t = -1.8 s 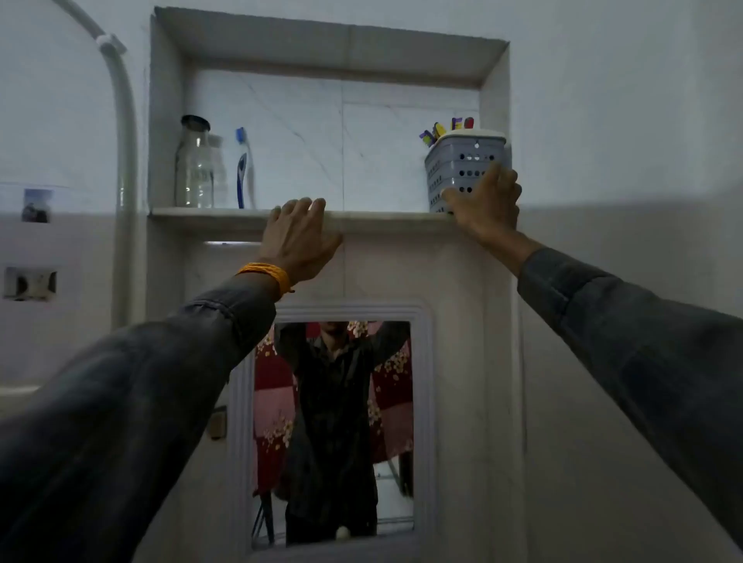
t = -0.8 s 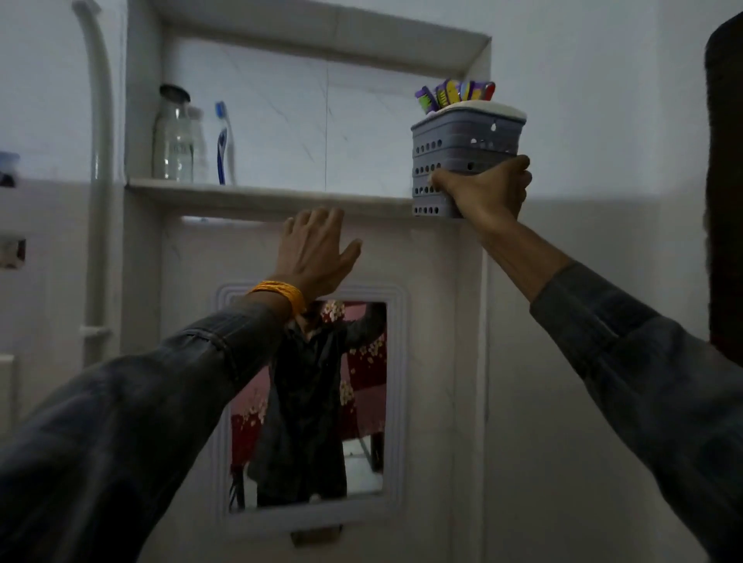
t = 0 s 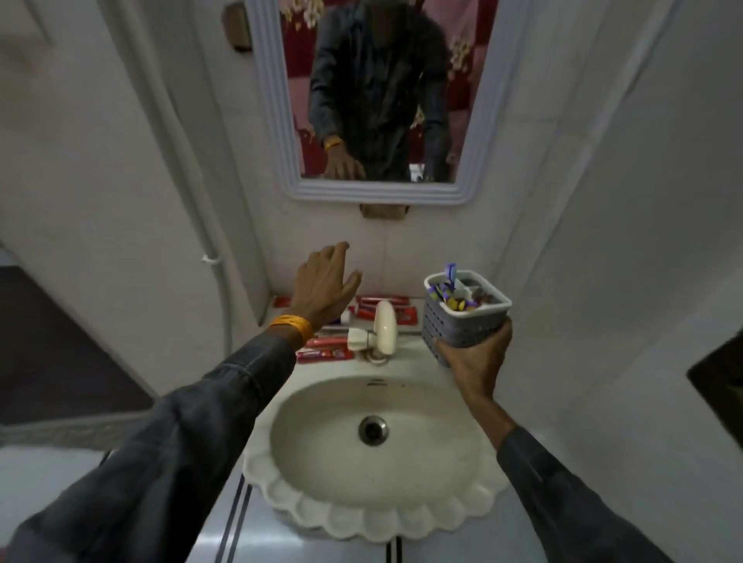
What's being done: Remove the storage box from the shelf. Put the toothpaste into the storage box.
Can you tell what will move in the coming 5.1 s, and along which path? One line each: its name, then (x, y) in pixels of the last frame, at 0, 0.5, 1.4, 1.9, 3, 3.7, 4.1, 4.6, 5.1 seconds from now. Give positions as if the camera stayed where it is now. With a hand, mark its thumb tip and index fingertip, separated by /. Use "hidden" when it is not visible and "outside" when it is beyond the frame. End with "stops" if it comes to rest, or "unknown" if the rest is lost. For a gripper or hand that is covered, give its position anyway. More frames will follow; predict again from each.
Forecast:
gray perforated storage box: (464, 316) (443, 337) (444, 338) (447, 343) (447, 342) (445, 336) stops
small red toothpaste tube: (324, 355) (331, 345) (341, 255) (451, 293) (449, 312) stops
red and purple toothpaste tube with white cap: (321, 314) (321, 314) (321, 314) (321, 314) (321, 313) (405, 265) (454, 303) (455, 315) (455, 315)
left hand: (361, 269)/(346, 245) (328, 346)/(321, 339) (352, 273)/(346, 265) (455, 303)/(448, 297) (337, 313)/(336, 307) (396, 270)/(409, 254) (438, 295)/(455, 287) (443, 294)/(443, 290) (350, 297)/(350, 291)
right hand: (427, 338)/(487, 314) (406, 364)/(461, 336) (410, 363)/(462, 342) (413, 365)/(459, 341) (413, 370)/(462, 340) (410, 363)/(458, 336) (412, 369)/(462, 340) (413, 362)/(461, 337) (413, 362)/(453, 334)

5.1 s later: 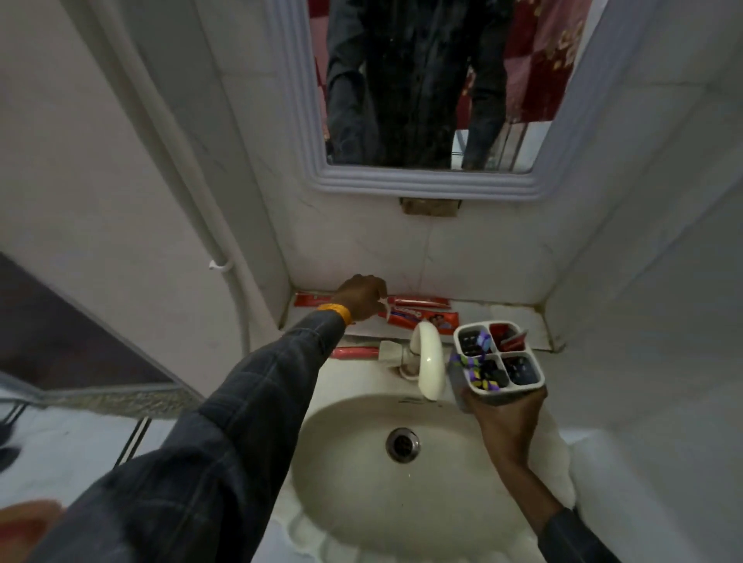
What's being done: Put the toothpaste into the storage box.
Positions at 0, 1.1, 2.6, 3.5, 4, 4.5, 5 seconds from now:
red Closeup toothpaste tube: (420, 318) (436, 267) (473, 340) stops
slim red toothpaste tube: (313, 300) hidden (321, 306) (459, 328) (489, 319) (482, 327) (476, 332)
left hand: (383, 308)/(382, 299) (430, 267)/(421, 262) (346, 305)/(342, 297) (455, 320)/(459, 313) (491, 311)/(486, 295) (484, 323)/(486, 311) (481, 316)/(472, 307)

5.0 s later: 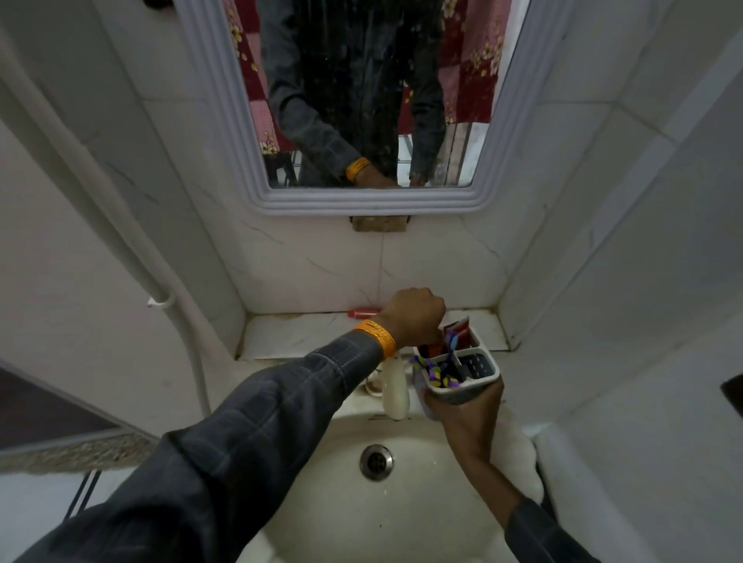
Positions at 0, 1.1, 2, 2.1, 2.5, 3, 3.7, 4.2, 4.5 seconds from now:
gray perforated storage box: (457, 366) (456, 369) (460, 382) (460, 383) (459, 372) (457, 374) (458, 372) (459, 382) (460, 384)
slim red toothpaste tube: (365, 313) (380, 300) (483, 377) (483, 378) (475, 374) (475, 374) (475, 374) hidden hidden
slim red toothpaste tube: (323, 375) (323, 375) (323, 375) (323, 375) (323, 375) (334, 374) (417, 311) (487, 368) (486, 379)
left hand: (439, 327)/(430, 318) (374, 316)/(365, 309) (487, 361)/(483, 355) (486, 355)/(481, 349) (414, 296)/(409, 302) (338, 374)/(331, 365) (425, 315)/(420, 300) (485, 363)/(491, 353) (490, 370)/(495, 350)
right hand: (416, 392)/(474, 359) (419, 404)/(470, 367) (417, 394)/(456, 376) (427, 390)/(467, 374) (420, 400)/(463, 364) (418, 408)/(476, 370) (415, 401)/(463, 365) (421, 397)/(468, 374) (415, 407)/(467, 376)

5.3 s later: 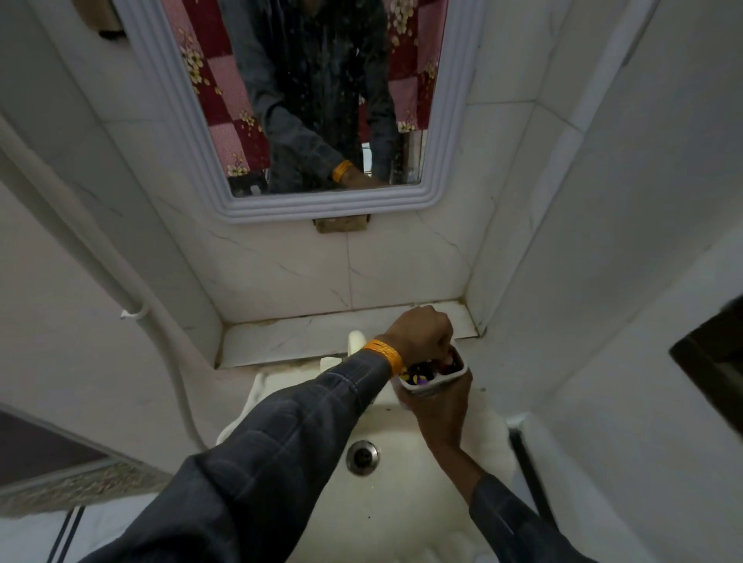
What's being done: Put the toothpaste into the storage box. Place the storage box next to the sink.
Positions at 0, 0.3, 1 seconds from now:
gray perforated storage box: (432, 369) (436, 349) (452, 299)
left hand: (445, 345)/(438, 344) (402, 296)/(391, 283) (353, 284)/(341, 270)
right hand: (388, 388)/(433, 363) (402, 370)/(440, 343) (419, 312)/(469, 300)

